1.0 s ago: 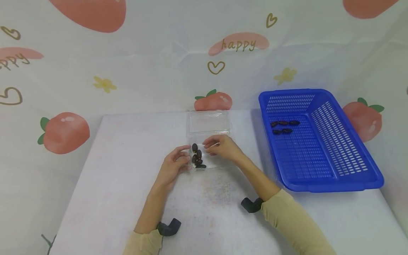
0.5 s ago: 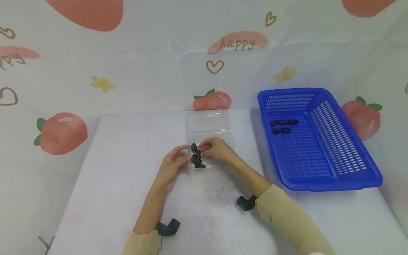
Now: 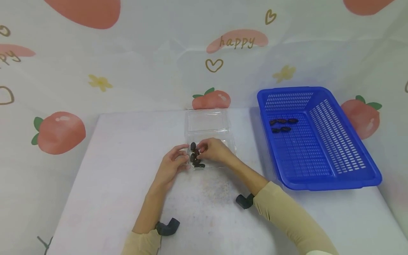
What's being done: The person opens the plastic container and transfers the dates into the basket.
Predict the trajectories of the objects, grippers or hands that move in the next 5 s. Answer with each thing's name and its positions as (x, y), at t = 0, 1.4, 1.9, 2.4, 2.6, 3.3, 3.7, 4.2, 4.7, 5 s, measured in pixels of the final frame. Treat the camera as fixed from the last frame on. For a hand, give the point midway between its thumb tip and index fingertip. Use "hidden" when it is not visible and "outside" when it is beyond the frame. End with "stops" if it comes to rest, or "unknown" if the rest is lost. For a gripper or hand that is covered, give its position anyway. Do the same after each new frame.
dark dried date: (197, 153) (200, 146) (204, 142) (221, 135) (226, 133) (250, 126) (264, 122) (277, 115) (288, 113) (291, 113)
right hand: (195, 154) (197, 145) (202, 141) (218, 134) (225, 132) (250, 123) (265, 119) (280, 113) (291, 111) (293, 112)

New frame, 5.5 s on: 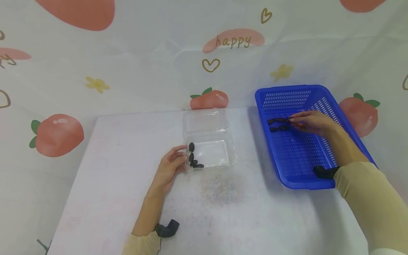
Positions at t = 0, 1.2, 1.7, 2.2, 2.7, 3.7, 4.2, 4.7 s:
right hand: (290, 118) (296, 124) (298, 118) (289, 109) (277, 106) (241, 126) (217, 143) (207, 152)

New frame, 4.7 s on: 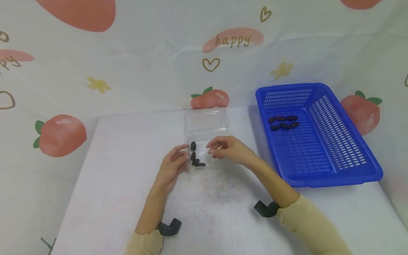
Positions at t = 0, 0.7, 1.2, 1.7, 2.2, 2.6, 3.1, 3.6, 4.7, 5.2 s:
dark dried date: (201, 165) (201, 165) (201, 165) (198, 166) (196, 165) (197, 161) (199, 152) (208, 148) (252, 129) (271, 110)
right hand: (207, 151) (200, 159) (199, 164) (197, 165) (196, 166) (198, 161) (200, 151) (208, 149) (253, 129) (274, 108)

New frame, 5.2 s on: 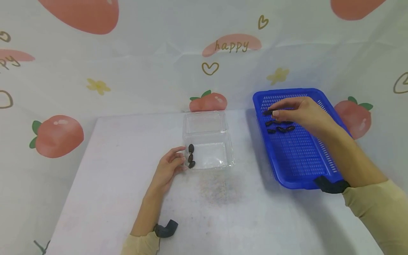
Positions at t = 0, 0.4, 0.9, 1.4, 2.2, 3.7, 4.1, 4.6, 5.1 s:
dark dried date: (268, 113) (273, 110) (278, 112) (276, 123) (272, 136) stops
right hand: (271, 112) (276, 109) (282, 111) (279, 122) (274, 135) (272, 110) (253, 113) (222, 128) (199, 153)

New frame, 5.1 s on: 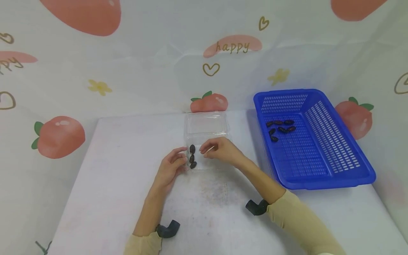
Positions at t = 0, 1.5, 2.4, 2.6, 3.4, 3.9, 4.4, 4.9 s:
dark dried date: (193, 165) (193, 160) (230, 139) (250, 133) (285, 128) (286, 131) (284, 137) (284, 138)
right hand: (201, 154) (192, 161) (231, 138) (250, 132) (288, 125) (289, 130) (288, 137) (289, 137)

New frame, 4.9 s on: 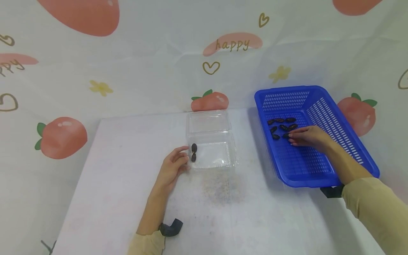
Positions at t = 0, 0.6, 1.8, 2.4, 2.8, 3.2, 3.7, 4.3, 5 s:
dark dried date: (194, 157) (194, 157) (194, 157) (194, 157) (194, 157) (194, 157) (194, 160) (194, 160) (203, 153)
right hand: (290, 135) (293, 126) (253, 124) (217, 136) (203, 146) (197, 153) (193, 158) (193, 160) (203, 154)

